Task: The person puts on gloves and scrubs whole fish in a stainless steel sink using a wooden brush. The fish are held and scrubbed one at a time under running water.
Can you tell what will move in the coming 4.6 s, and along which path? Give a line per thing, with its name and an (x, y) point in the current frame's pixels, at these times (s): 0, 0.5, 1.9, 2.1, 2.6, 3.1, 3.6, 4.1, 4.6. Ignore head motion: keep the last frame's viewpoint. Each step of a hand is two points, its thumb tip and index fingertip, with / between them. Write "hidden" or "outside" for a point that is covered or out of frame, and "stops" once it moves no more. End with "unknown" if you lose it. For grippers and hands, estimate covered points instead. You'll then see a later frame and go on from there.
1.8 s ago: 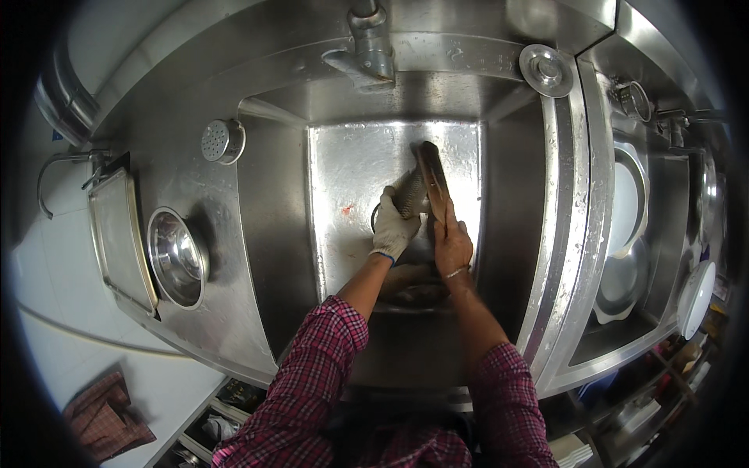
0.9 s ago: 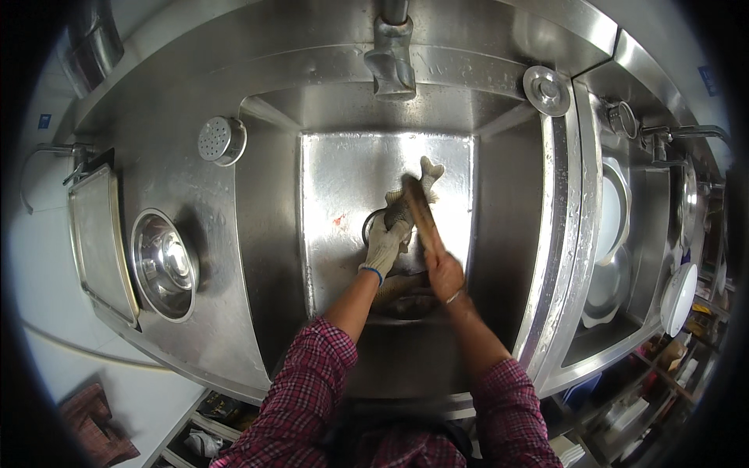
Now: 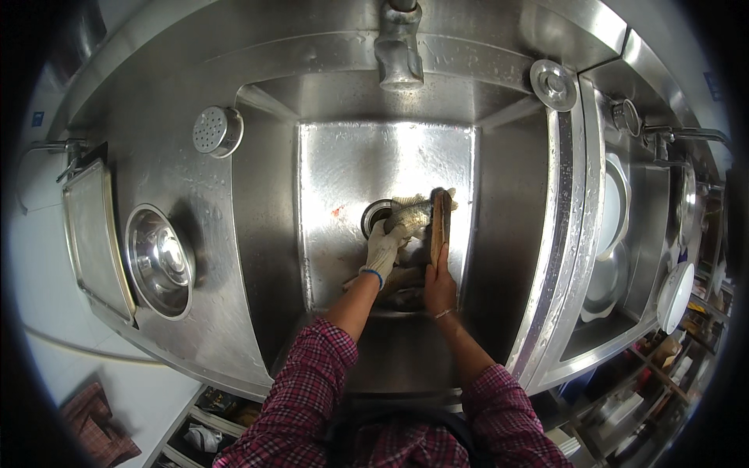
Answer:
wooden scaling brush: (440, 230) (431, 235) (449, 210) (425, 227) (442, 208) (427, 214) (432, 203) (423, 221) (425, 227)
whole silver-gray fish: (413, 214) (423, 196) (420, 196) (407, 193) (418, 194) (413, 186) (416, 190) (407, 181) (405, 172)
left hand: (403, 223)/(399, 219) (413, 213)/(413, 211) (420, 213)/(410, 203) (403, 212)/(390, 194) (411, 214)/(399, 193) (410, 209)/(397, 193) (409, 211)/(395, 193) (399, 197)/(400, 197) (393, 194)/(393, 188)
right hand: (428, 267)/(448, 243) (420, 269)/(441, 244) (446, 241)/(460, 214) (431, 263)/(441, 233) (442, 239)/(453, 212) (430, 250)/(439, 222) (437, 238)/(445, 211) (425, 256)/(437, 229) (430, 267)/(440, 238)

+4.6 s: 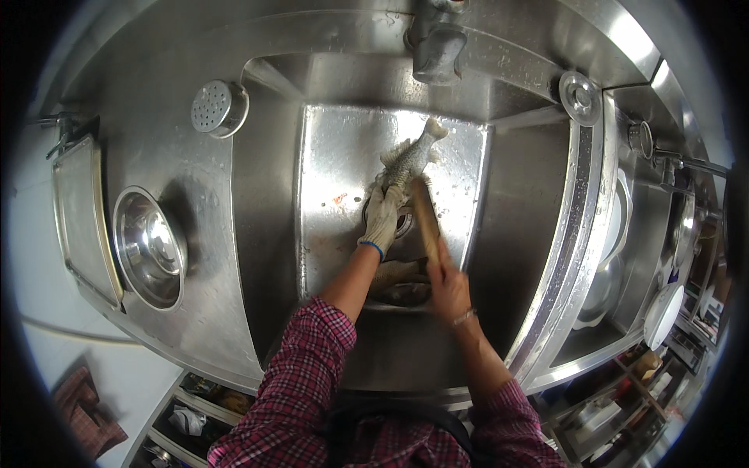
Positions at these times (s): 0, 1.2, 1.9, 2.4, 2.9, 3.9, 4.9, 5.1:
wooden scaling brush: (427, 223) (421, 201) (427, 200) (416, 221) (419, 214) (429, 203) (431, 199) (437, 196)
whole silver-gray fish: (408, 164) (410, 163) (407, 168) (414, 173) (424, 180) (427, 177) (429, 176) (427, 182)
left hand: (395, 186)/(395, 179) (403, 187)/(403, 186) (399, 191)/(399, 183) (390, 189)/(393, 181) (388, 189)/(394, 184) (413, 204)/(408, 185) (416, 194)/(408, 185) (418, 197)/(411, 185)
right hand: (430, 265)/(441, 236) (426, 253)/(440, 226) (427, 248)/(439, 218) (422, 263)/(432, 231) (416, 255)/(426, 223) (434, 245)/(444, 217) (435, 240)/(445, 213) (442, 239)/(451, 211)

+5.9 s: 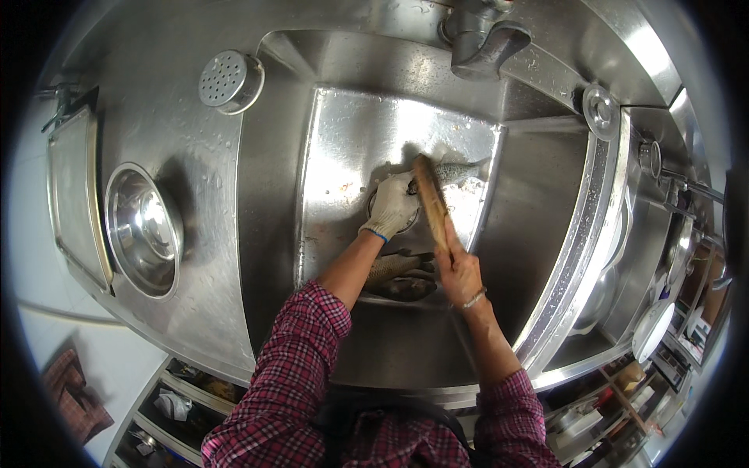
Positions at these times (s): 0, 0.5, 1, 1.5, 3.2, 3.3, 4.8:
wooden scaling brush: (433, 202) (439, 191) (436, 205) (427, 218) (432, 206) (432, 204) (423, 210)
whole silver-gray fish: (440, 174) (440, 169) (424, 161) (428, 164) (435, 166) (434, 163) (411, 177)
left hand: (423, 192)/(422, 179) (417, 187)/(417, 177) (413, 169)/(415, 177) (411, 171)/(411, 170) (419, 177)/(415, 170) (417, 177)/(413, 170) (411, 192)/(405, 182)
right hand: (439, 248)/(450, 216) (442, 242)/(453, 211) (433, 244)/(448, 220) (429, 261)/(445, 233) (428, 246)/(434, 225) (431, 244)/(435, 226) (422, 247)/(441, 220)

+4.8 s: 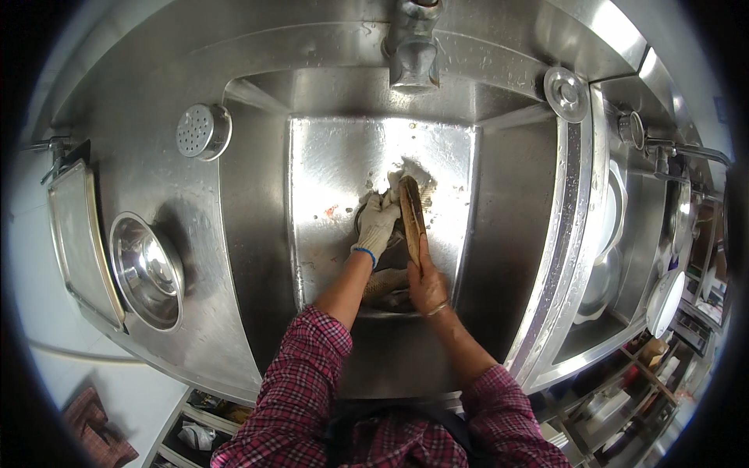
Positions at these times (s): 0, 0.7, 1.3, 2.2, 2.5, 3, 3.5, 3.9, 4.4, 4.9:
wooden scaling brush: (413, 222) (447, 198) (423, 205) (429, 175) (413, 197) (432, 185) (423, 192) (400, 209) (412, 198) (400, 225)
whole silver-gray fish: (398, 192) (414, 189) (406, 188) (401, 183) (397, 184) (403, 192) (395, 188) (397, 185) (393, 180) (389, 172)
left hand: (399, 206)/(394, 197) (404, 208)/(394, 204) (404, 207)/(397, 208) (395, 201)/(391, 192) (393, 207)/(386, 198) (391, 213)/(379, 201) (388, 207)/(374, 201) (387, 209)/(377, 197) (390, 200)/(377, 191) (378, 191)/(375, 182)
right hand: (416, 259)/(432, 229) (437, 237)/(453, 211) (421, 240)/(438, 211) (431, 215)/(443, 186) (427, 233)/(437, 199) (436, 221)/(445, 196) (428, 226)/(436, 203) (410, 246)/(420, 215) (418, 237)/(427, 211) (414, 262)/(423, 230)

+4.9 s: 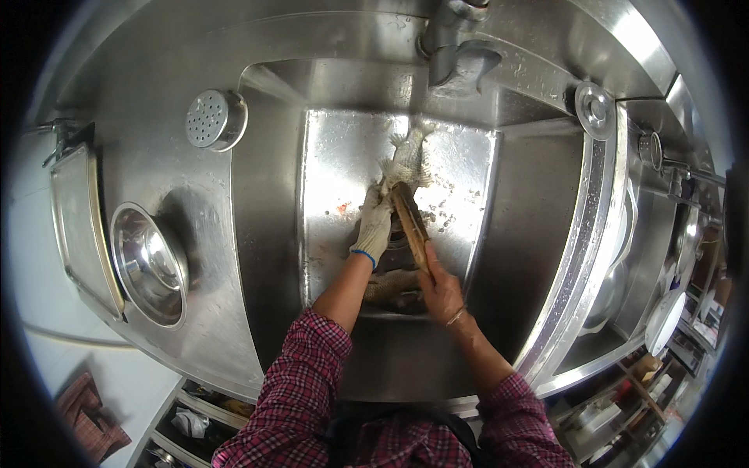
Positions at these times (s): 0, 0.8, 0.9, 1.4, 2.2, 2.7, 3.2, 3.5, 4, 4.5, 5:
wooden scaling brush: (412, 227) (423, 221) (430, 231) (428, 222) (423, 216) (429, 189) (427, 197) (429, 207) (428, 217) (430, 204) (432, 198)
whole silver-gray fish: (404, 171) (401, 173) (406, 172) (396, 169) (396, 165) (406, 173) (417, 171) (413, 174) (419, 172) (419, 165) (428, 176)
left hand: (391, 190)/(388, 180) (395, 190)/(391, 187) (398, 191)/(393, 188) (395, 188)/(392, 185) (397, 183)/(394, 180) (399, 186)/(397, 185) (407, 190)/(404, 194) (405, 188)/(403, 189) (400, 189)/(401, 191) (409, 196)/(405, 178) (410, 197)/(404, 181)
right hand: (424, 266)/(435, 234) (423, 260)/(437, 231) (429, 264)/(444, 235) (428, 261)/(441, 232) (431, 259)/(442, 228) (435, 234)/(442, 201) (434, 243)/(444, 210) (439, 248)/(449, 218) (438, 258)/(440, 231) (437, 243)/(443, 214) (442, 240)/(449, 210)

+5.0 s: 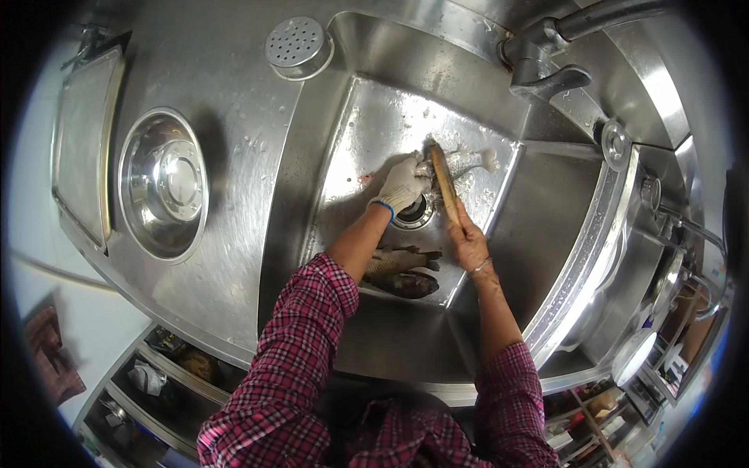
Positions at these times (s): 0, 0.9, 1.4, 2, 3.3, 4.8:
wooden scaling brush: (446, 187) (415, 197) (428, 194) (427, 200) (419, 219) (418, 181)
whole silver-gray fish: (444, 167) (419, 160) (428, 156) (427, 147) stops
left hand: (424, 183)/(419, 167) (410, 179)/(407, 169) (413, 177)/(408, 163) (405, 163)/(408, 164) (407, 160)/(402, 159) (400, 163)/(395, 152)
right hand: (449, 228)/(459, 201) (435, 237)/(441, 212) (442, 233)/(443, 208) (434, 239)/(441, 214) (420, 252)/(437, 228) (418, 221)/(429, 191)

